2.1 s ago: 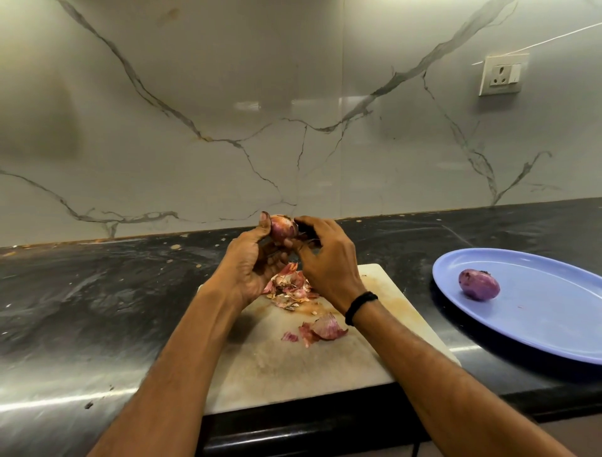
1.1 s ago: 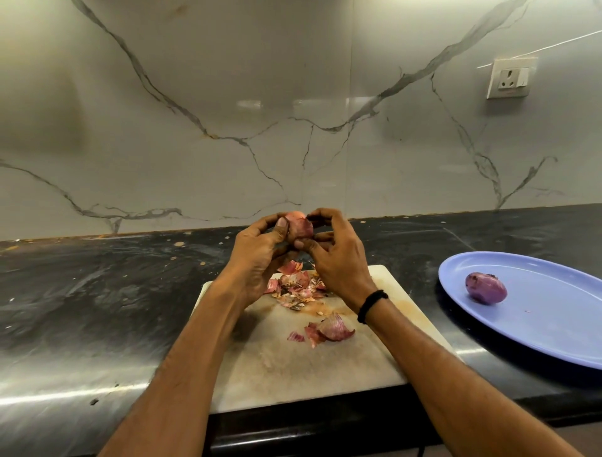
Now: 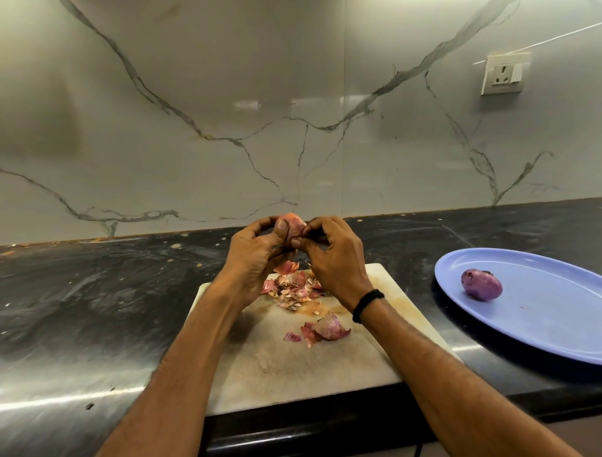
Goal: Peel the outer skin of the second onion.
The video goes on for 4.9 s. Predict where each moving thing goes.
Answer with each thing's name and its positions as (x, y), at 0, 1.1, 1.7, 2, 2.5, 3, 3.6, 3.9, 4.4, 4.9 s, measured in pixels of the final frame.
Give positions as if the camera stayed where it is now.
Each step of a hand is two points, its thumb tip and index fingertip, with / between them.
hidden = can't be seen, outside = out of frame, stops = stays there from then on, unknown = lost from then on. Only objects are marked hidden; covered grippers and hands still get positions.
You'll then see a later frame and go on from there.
red onion with papery skin: (292, 228) (303, 236) (287, 238) (291, 235) (291, 239) (293, 239) (291, 238) (293, 242) (277, 231) (288, 233)
left hand: (284, 225)/(286, 218) (296, 228)/(301, 223) (267, 209)/(293, 236) (278, 216)/(297, 228) (279, 219)/(299, 230) (280, 218)/(299, 231) (280, 217)/(297, 228) (285, 220)/(299, 230) (261, 210)/(278, 224) (275, 208)/(293, 230)
right hand: (297, 238)/(305, 234) (318, 222)/(314, 217) (287, 249)/(299, 224) (285, 247)/(302, 222) (285, 250)/(300, 232) (287, 248)/(301, 228) (295, 240)/(303, 224) (306, 232)/(305, 227) (313, 233)/(312, 234) (290, 249)/(301, 223)

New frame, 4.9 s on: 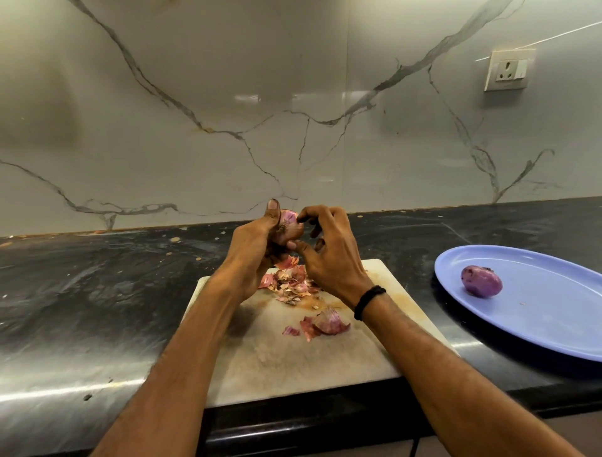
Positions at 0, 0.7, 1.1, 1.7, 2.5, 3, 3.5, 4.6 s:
left hand: (275, 201)/(293, 224) (284, 206)/(287, 231) (282, 201)/(284, 225) (283, 202)/(284, 225) (279, 199)/(282, 220) (285, 203)/(284, 223) (287, 210)/(285, 230) (281, 207)/(287, 229)
right hand: (290, 243)/(302, 217) (299, 240)/(300, 223) (302, 237)/(300, 214) (308, 236)/(303, 229) (298, 242)/(300, 211) (305, 240)/(302, 216) (305, 242)/(300, 221) (315, 242)/(306, 237)

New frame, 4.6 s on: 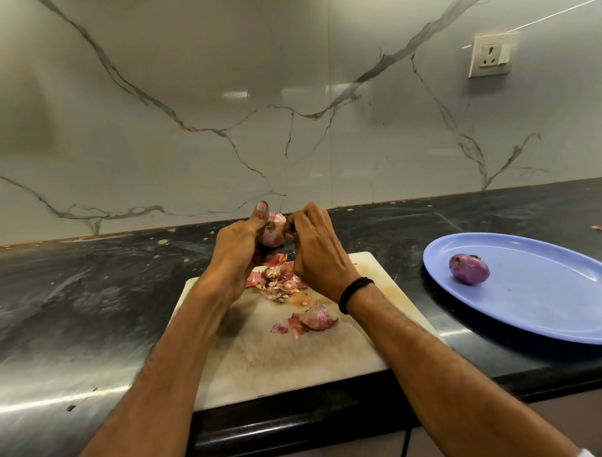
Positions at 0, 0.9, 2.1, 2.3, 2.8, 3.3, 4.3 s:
red onion with papery skin: (273, 230) (271, 232) (269, 235) (265, 232) (267, 234) (265, 233) (259, 229)
left hand: (265, 204)/(273, 226) (255, 217)/(274, 219) (255, 211)/(276, 220) (250, 208)/(271, 219) (254, 214)/(271, 220) (250, 211)/(270, 220) (241, 204)/(259, 216)
right hand: (300, 238)/(291, 233) (272, 248)/(284, 223) (267, 252)/(277, 223) (272, 246)/(282, 232) (273, 248)/(278, 222) (275, 244)/(282, 230) (290, 230)/(286, 224)

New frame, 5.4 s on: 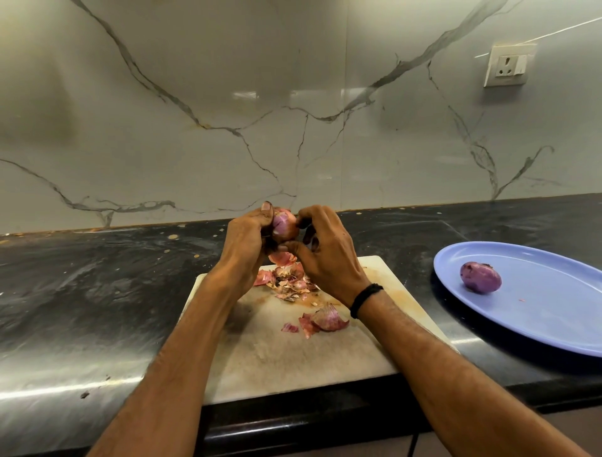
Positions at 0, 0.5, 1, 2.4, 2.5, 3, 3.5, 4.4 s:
left hand: (265, 206)/(284, 214) (267, 212)/(282, 214) (271, 213)/(286, 214) (281, 209)/(293, 225) (279, 208)/(290, 222) (265, 202)/(276, 218) (279, 203)/(288, 222) (281, 202)/(287, 222)
right hand: (285, 240)/(299, 220) (282, 245)/(295, 215) (282, 249)/(290, 219) (308, 225)/(305, 225) (308, 227)/(304, 226) (302, 237)/(302, 214) (288, 238)/(299, 221) (305, 223)/(302, 214)

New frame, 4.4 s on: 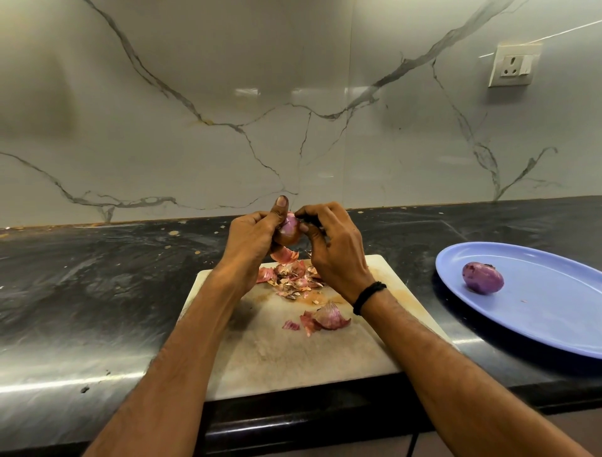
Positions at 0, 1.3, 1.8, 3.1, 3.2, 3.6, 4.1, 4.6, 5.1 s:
left hand: (284, 199)/(290, 219) (279, 195)/(285, 221) (282, 196)/(287, 224) (281, 195)/(284, 221) (280, 196)/(285, 220) (286, 201)/(284, 229) (283, 199)/(280, 225) (283, 199)/(279, 224) (286, 210)/(279, 231)
right hand: (307, 221)/(304, 211) (293, 235)/(298, 213) (294, 236)/(298, 218) (297, 230)/(301, 211) (290, 237)/(297, 211) (294, 237)/(296, 218) (295, 236)/(295, 216) (295, 234)/(296, 215) (298, 240)/(296, 223)

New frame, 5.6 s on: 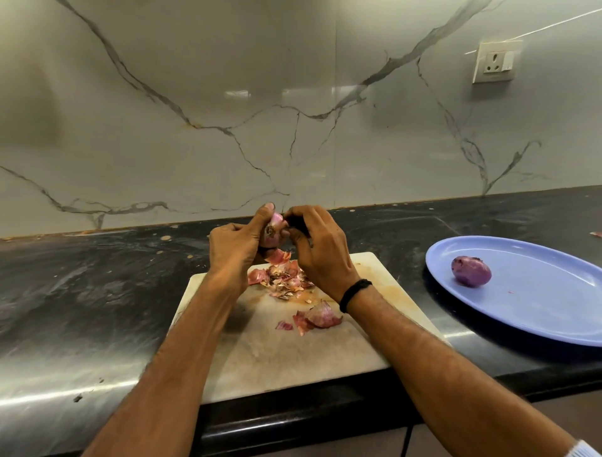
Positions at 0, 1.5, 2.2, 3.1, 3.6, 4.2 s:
left hand: (272, 205)/(266, 227) (266, 201)/(275, 221) (268, 202)/(268, 224) (268, 202)/(267, 222) (269, 199)/(275, 214) (269, 198)/(275, 216)
right hand: (294, 226)/(292, 215) (282, 237)/(283, 217) (289, 232)/(289, 226) (291, 233)/(289, 226) (287, 232)/(291, 208) (284, 233)/(287, 213)

